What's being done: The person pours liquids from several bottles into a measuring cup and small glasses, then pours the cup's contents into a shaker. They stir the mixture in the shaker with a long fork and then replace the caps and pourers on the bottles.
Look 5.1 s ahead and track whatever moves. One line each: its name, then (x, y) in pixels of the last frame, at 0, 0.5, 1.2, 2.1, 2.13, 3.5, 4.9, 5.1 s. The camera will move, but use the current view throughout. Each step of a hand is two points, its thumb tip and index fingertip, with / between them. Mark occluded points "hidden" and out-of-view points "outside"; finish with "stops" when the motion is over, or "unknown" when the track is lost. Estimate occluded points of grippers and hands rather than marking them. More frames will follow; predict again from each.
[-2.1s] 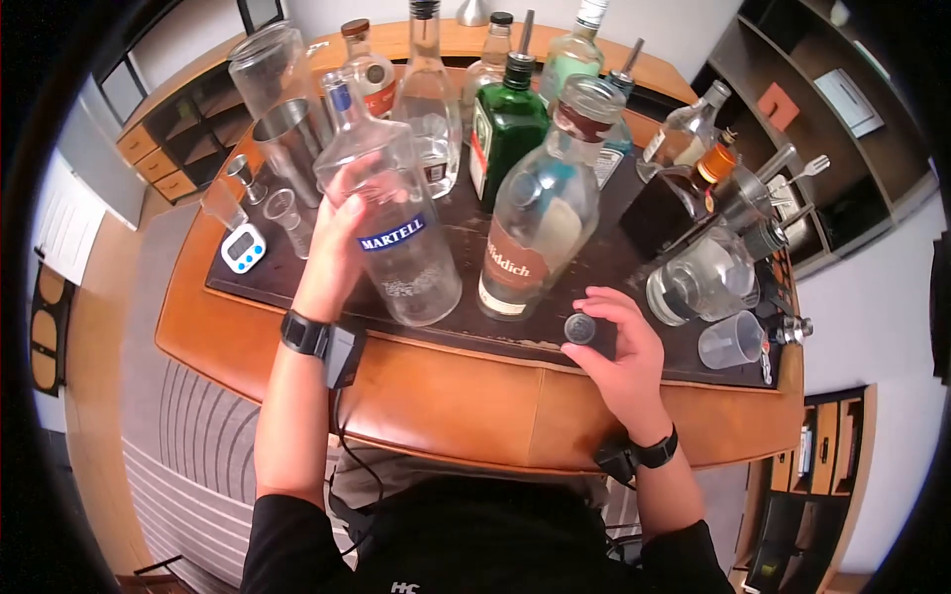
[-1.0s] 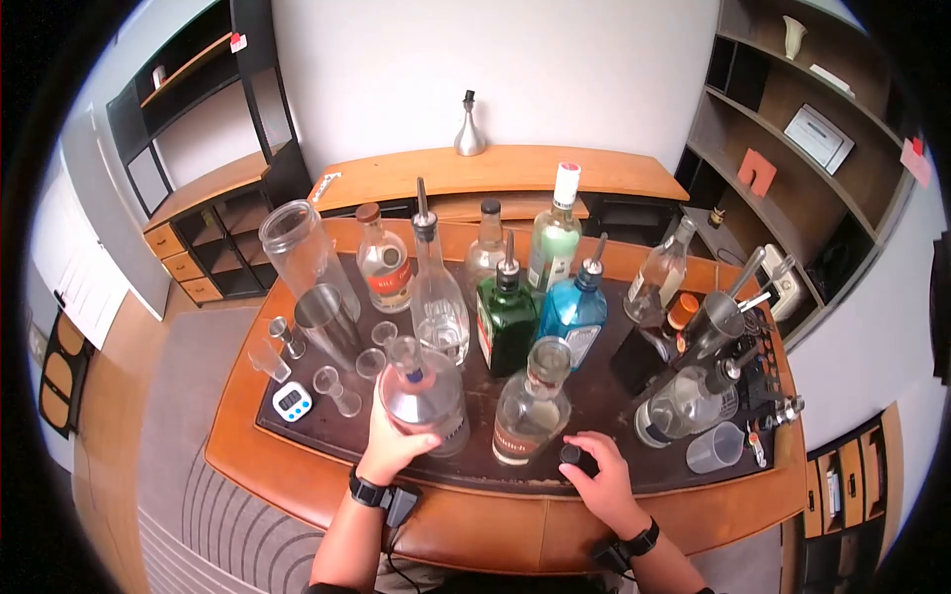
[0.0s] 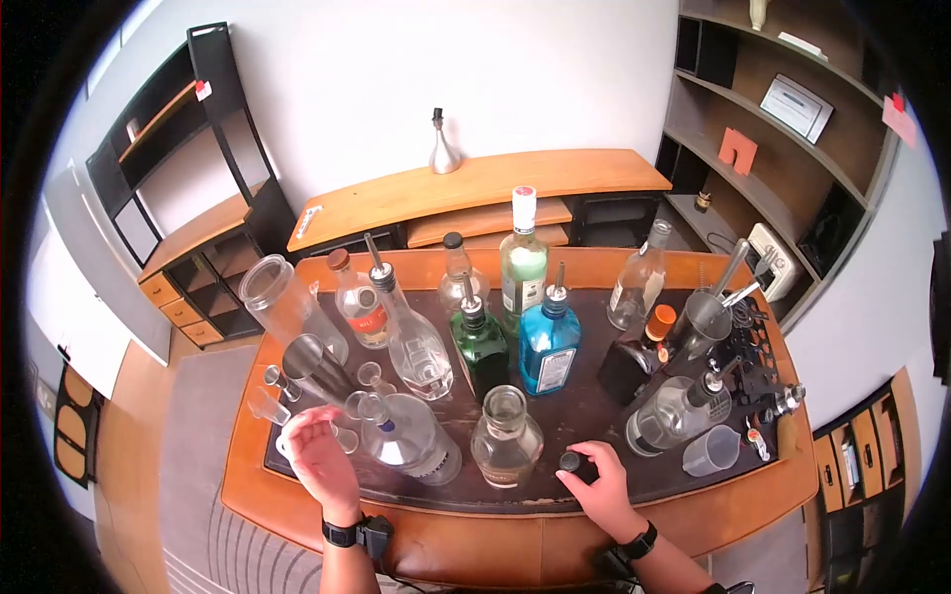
clear bottle with red-brown label and black cap: (462, 285) (462, 285) (462, 285) (462, 284) (462, 283) (152, 500) (362, 564) (368, 563)
left hand: (290, 465)/(310, 415) (231, 267)/(260, 250) (435, 261)/(448, 232) (453, 287)/(469, 265) (453, 286)/(468, 264) (79, 434)/(114, 386) outside/(389, 546) outside/(395, 543)

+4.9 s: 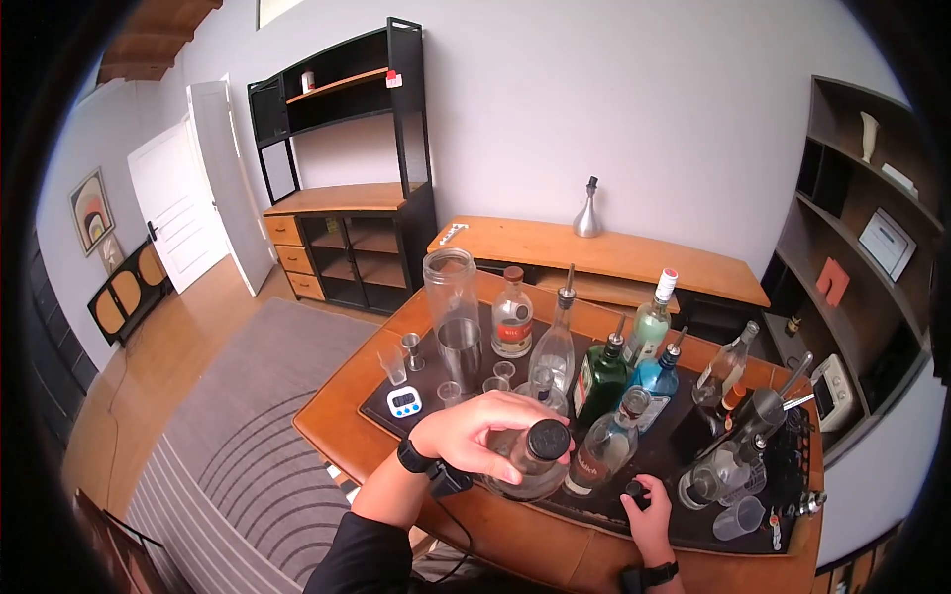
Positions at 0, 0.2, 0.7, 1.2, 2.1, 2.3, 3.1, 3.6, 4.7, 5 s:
clear bottle with red-brown label and black cap: (530, 460) (530, 464) (517, 480) (486, 503) (495, 505) (496, 506) (495, 505) (493, 502) stops
left hand: (521, 486)/(556, 451) (521, 488)/(556, 454) (506, 506)/(548, 473) (477, 522)/(514, 504) (485, 526)/(519, 504) (485, 525)/(519, 504) (484, 524)/(519, 504) stops

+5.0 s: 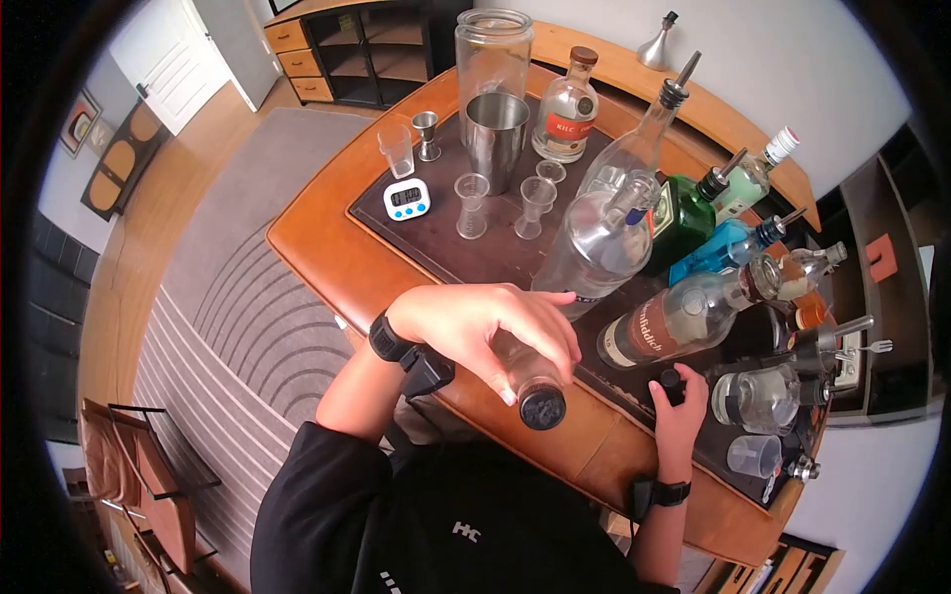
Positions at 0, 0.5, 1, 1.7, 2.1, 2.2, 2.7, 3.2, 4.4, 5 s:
clear bottle with red-brown label and black cap: (530, 373) (534, 380) (543, 381) (525, 386) (519, 395) (519, 395) (521, 393) (462, 299) (468, 290) (472, 292)
left hand: (511, 411)/(558, 383) (514, 407)/(567, 376) (514, 407)/(566, 374) (507, 405)/(544, 379) (503, 404)/(529, 383) (502, 405)/(529, 384) (502, 404)/(533, 382) (419, 258)/(493, 220) (437, 235)/(492, 210) (441, 237)/(495, 213)
right hand: (656, 387)/(677, 369) (503, 413)/(560, 384) (503, 425)/(559, 357) (502, 431)/(601, 309) (502, 440)/(572, 314) (502, 440)/(570, 314) (505, 439)/(562, 322) (709, 422)/(724, 403) (687, 383)/(688, 372) (685, 385)/(687, 377)

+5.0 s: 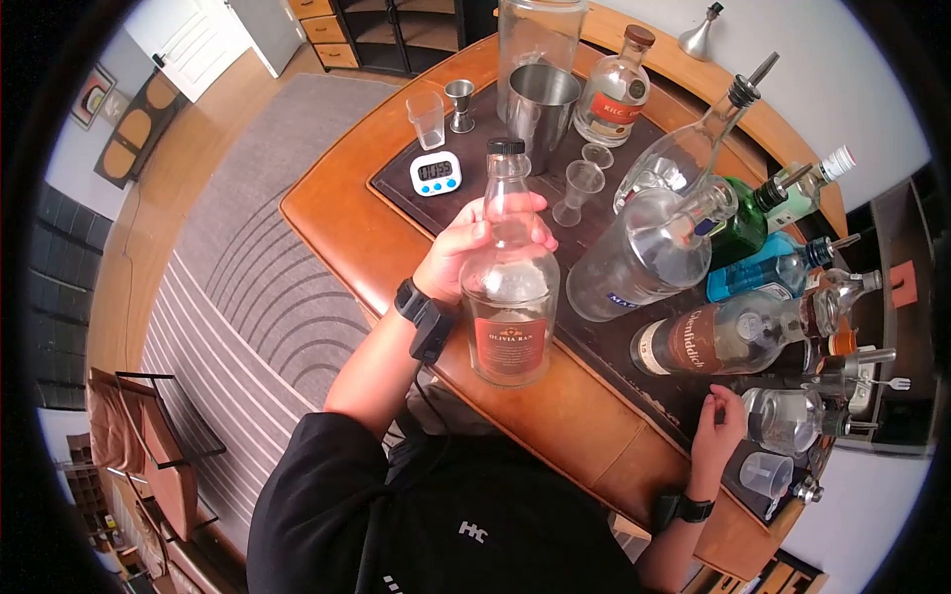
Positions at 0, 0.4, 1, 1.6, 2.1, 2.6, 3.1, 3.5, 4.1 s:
clear bottle with red-brown label and black cap: (510, 290) (512, 289) (524, 348) (530, 377) (543, 376) (543, 379) (557, 380) (568, 385) (568, 380)
black cork stopper: hidden hidden hidden hidden hidden hidden (738, 433) (749, 454) (767, 435)
left hand: (479, 225)/(541, 200) (480, 227)/(543, 200) (495, 387)/(559, 355) (501, 417)/(564, 393) (501, 411)/(563, 387) (505, 414)/(559, 385) (516, 416)/(571, 374) (527, 420)/(578, 377) (528, 415)/(577, 377)
right hand: (713, 398)/(716, 390) (710, 398)/(713, 392) (709, 400)/(710, 393) (708, 399)/(710, 393) (728, 378)/(747, 358) (725, 351)/(743, 335) (714, 440)/(753, 421) (718, 457)/(765, 442) (758, 452)/(773, 422)

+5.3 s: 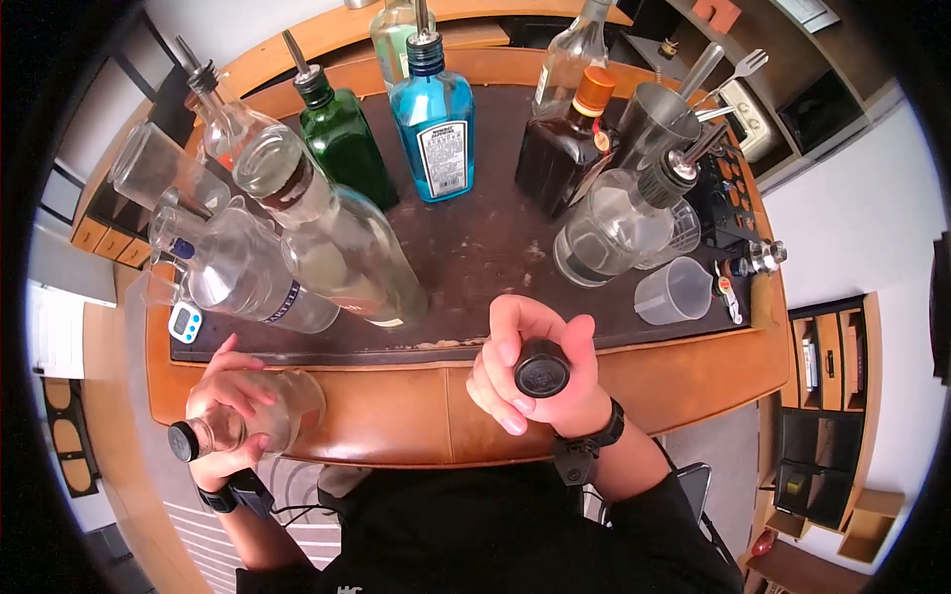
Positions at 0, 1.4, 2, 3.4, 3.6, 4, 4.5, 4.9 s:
clear bottle with red-brown label and black cap: (260, 417) (261, 418) (259, 420) outside (264, 31) (296, 60) (313, 76) (308, 80)
black cork stopper: (542, 371) (531, 367) (523, 360) (529, 280) (534, 282) (533, 285) stops
left hand: (268, 446)/(244, 418) (273, 447)/(246, 417) (278, 444)/(244, 405) outside (269, 5)/outside (299, 44)/(301, 21) (313, 73)/(323, 48) (253, 51)/(268, 30)
right hand: (599, 310)/(509, 357) (585, 319)/(502, 352) (576, 313)/(496, 346) (548, 243)/(518, 265) (552, 246)/(522, 265) (555, 247)/(520, 270) (555, 247)/(516, 273) (547, 248)/(511, 266)

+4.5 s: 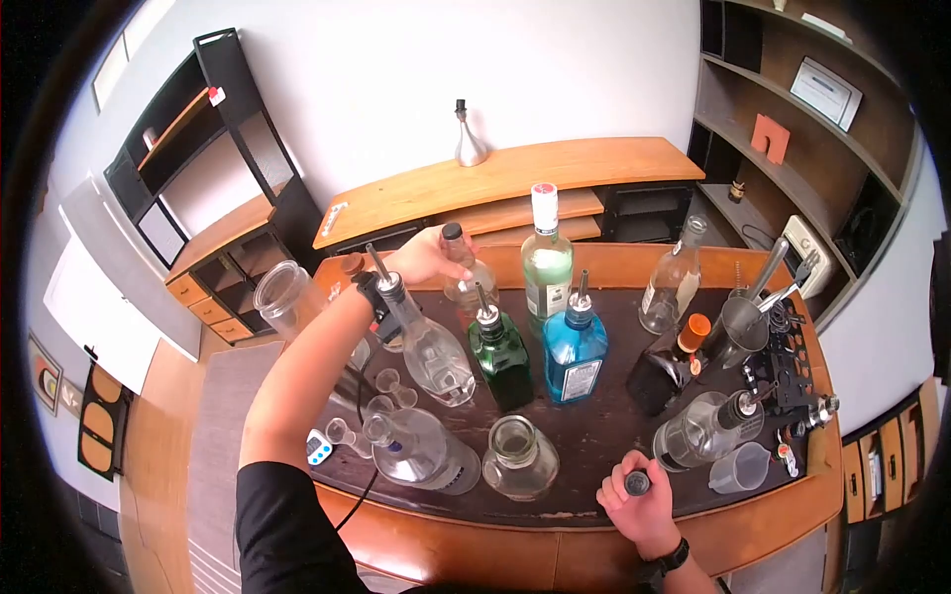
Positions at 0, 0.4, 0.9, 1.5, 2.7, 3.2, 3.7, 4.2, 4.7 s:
black cork stopper: (636, 483) (634, 481) (621, 473) (615, 471) (506, 424) (494, 427) (519, 420) (573, 372) (578, 345)
Glenfiddich bottle with brown label: (519, 459) (519, 459) (519, 459) (519, 459) (519, 459) (519, 459) (519, 459) (550, 440) (555, 429)
left hand: (468, 280)/(473, 252) (417, 249)/(423, 222) (370, 479)/(330, 352) (453, 483)/(385, 403) unknown
right hand: (657, 456)/(629, 473) (651, 455)/(626, 468) (643, 470)/(618, 459) (634, 459)/(611, 458) (511, 446)/(521, 405) (497, 449)/(505, 408) (490, 454)/(510, 387) (562, 408)/(550, 370) (571, 372)/(551, 351)

